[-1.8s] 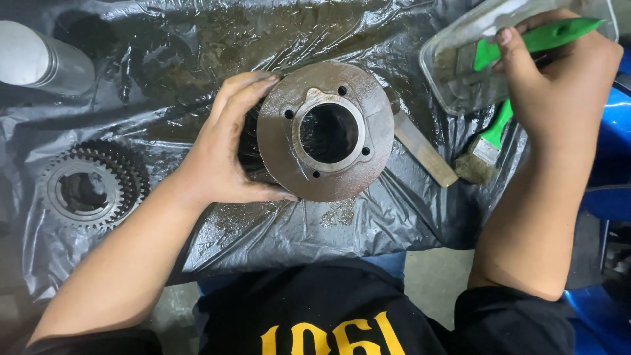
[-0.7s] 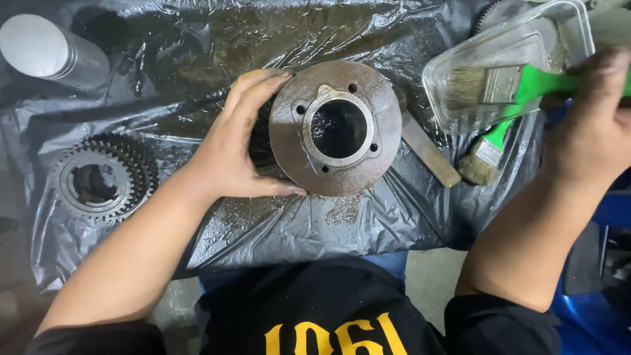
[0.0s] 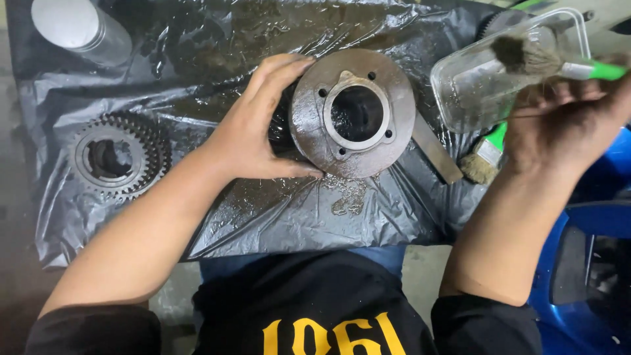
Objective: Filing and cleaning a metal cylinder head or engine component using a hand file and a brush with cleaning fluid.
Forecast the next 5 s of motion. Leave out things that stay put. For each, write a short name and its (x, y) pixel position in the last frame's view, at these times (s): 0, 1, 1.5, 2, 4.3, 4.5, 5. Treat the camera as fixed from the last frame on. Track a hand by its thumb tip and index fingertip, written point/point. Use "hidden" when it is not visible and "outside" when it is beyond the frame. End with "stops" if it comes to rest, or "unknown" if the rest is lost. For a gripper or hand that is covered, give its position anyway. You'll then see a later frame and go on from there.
green-handled paintbrush: (567, 67) (496, 88) (517, 88) (476, 86) (498, 88) (439, 89) (440, 103)
left hand: (320, 176)/(307, 65) (320, 177)/(310, 66) (322, 178)/(307, 64) (200, 91)/(226, 12) (275, 124)/(248, 28) (313, 184)/(297, 55) (315, 180)/(304, 62)
right hand: outside/(606, 66) (528, 93)/(529, 85) (591, 106)/(559, 91) (545, 71)/(521, 103) (497, 153)/(565, 114) (543, 40)/(510, 62) (560, 83)/(510, 110)

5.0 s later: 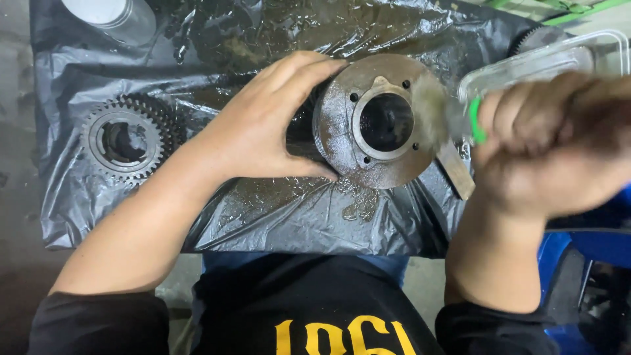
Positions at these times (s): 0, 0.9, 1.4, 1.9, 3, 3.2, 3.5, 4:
green-handled paintbrush: (483, 120) (474, 155) (482, 132) (447, 170) (472, 98) (465, 143) (484, 78) (455, 156)
right hand: (629, 116)/(558, 135) (626, 160)/(551, 182) outside/(562, 171) (582, 206)/(505, 218) (607, 88)/(557, 125) (626, 136)/(550, 176) (603, 72)/(560, 109) (561, 223)/(513, 223)

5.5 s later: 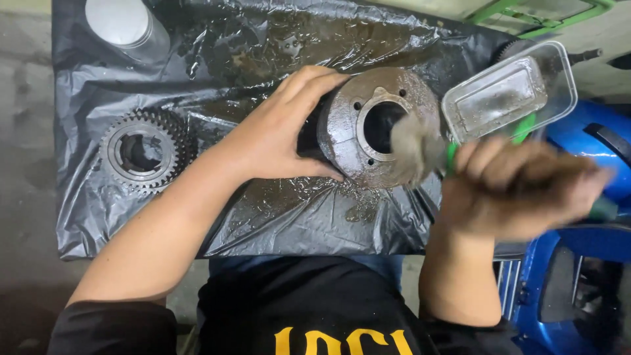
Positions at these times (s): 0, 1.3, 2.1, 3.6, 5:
green-handled paintbrush: (458, 158) (381, 104) (396, 133) (412, 150) (454, 166)
left hand: (341, 183)/(345, 77) (335, 180)/(343, 77) (292, 110)/(333, 68) (288, 110)/(309, 116) (283, 80)/(299, 61)
right hand: (598, 178)/(533, 195) (451, 82)/(431, 122) (510, 135)/(462, 171) (588, 174)/(518, 170) (584, 176)/(522, 194)

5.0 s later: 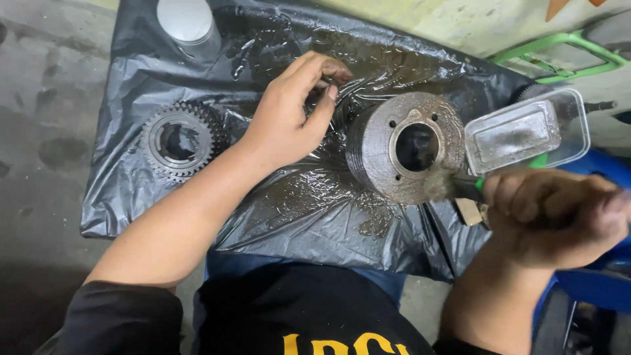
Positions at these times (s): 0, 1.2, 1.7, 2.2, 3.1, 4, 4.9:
green-handled paintbrush: (485, 187) (424, 166) (417, 138) (505, 169) (489, 187) (482, 180) (494, 121)
left hand: (333, 88)/(350, 73) (323, 89)/(351, 75) (310, 80)/(340, 60) (317, 86)/(345, 66) (315, 83)/(346, 65) (308, 86)/(336, 51) (322, 85)/(347, 60)
right hand: (615, 206)/(547, 221) (520, 140)/(470, 192) (493, 140)/(450, 167) outside/(577, 181) (625, 190)/(553, 217) (611, 163)/(552, 191) (547, 65)/(493, 119)

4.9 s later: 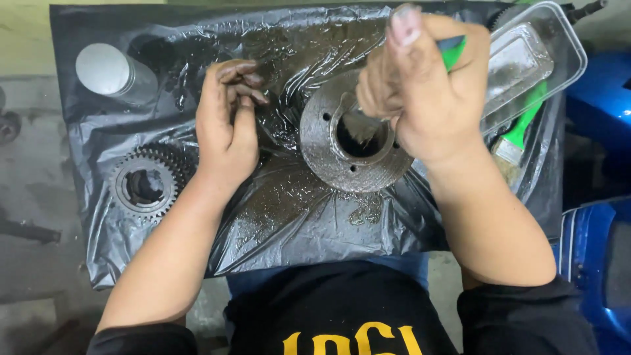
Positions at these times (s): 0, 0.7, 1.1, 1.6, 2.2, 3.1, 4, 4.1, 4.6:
green-handled paintbrush: (394, 94) (399, 60) (310, 139) (397, 180) (418, 180) (414, 185) (432, 143) (418, 119) (409, 76)
left hand: (243, 98)/(253, 67) (242, 101)/(255, 72) (238, 97)/(249, 69) (236, 100)/(245, 69) (239, 101)/(251, 70) (242, 103)/(254, 72) (251, 100)/(255, 70) (253, 100)/(257, 69) (258, 104)/(263, 75)
right hand: (411, 19)/(405, 88) (493, 21)/(470, 40) (341, 131)/(345, 171) (512, 172)/(475, 205) (545, 200)/(493, 220) (556, 184)/(500, 222) (542, 109)/(510, 163) (515, 90)/(506, 118) (460, 26)/(442, 55)

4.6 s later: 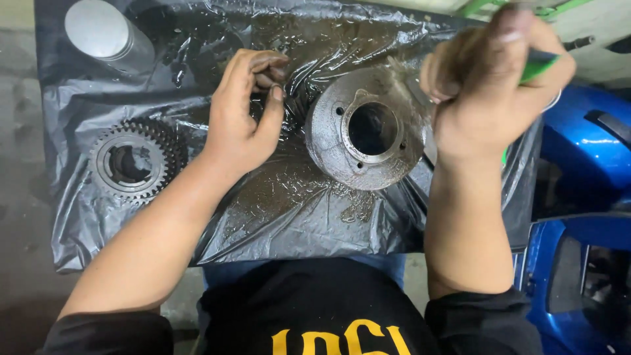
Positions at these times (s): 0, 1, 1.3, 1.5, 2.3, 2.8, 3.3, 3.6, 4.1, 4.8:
green-handled paintbrush: (444, 79) (415, 66) (366, 90) (380, 85) (409, 87) (379, 103) (343, 143) (366, 127) (393, 173) (534, 110)
left hand: (273, 90)/(284, 60) (267, 85)/(276, 54) (269, 87)/(280, 57) (268, 86)/(279, 54) (265, 83)/(277, 54) (263, 83)/(276, 56) (261, 82)/(275, 57) (263, 82)/(275, 55) (264, 83)/(277, 54) (270, 79)/(281, 61)
right hand: (509, 35)/(476, 63) outside (384, 42)/(393, 91) (375, 41)/(386, 107) (386, 60)/(385, 99) (395, 109)/(381, 135) (345, 151)/(354, 180) (389, 94)/(369, 130) (476, 160)/(452, 190) outside/(610, 94)

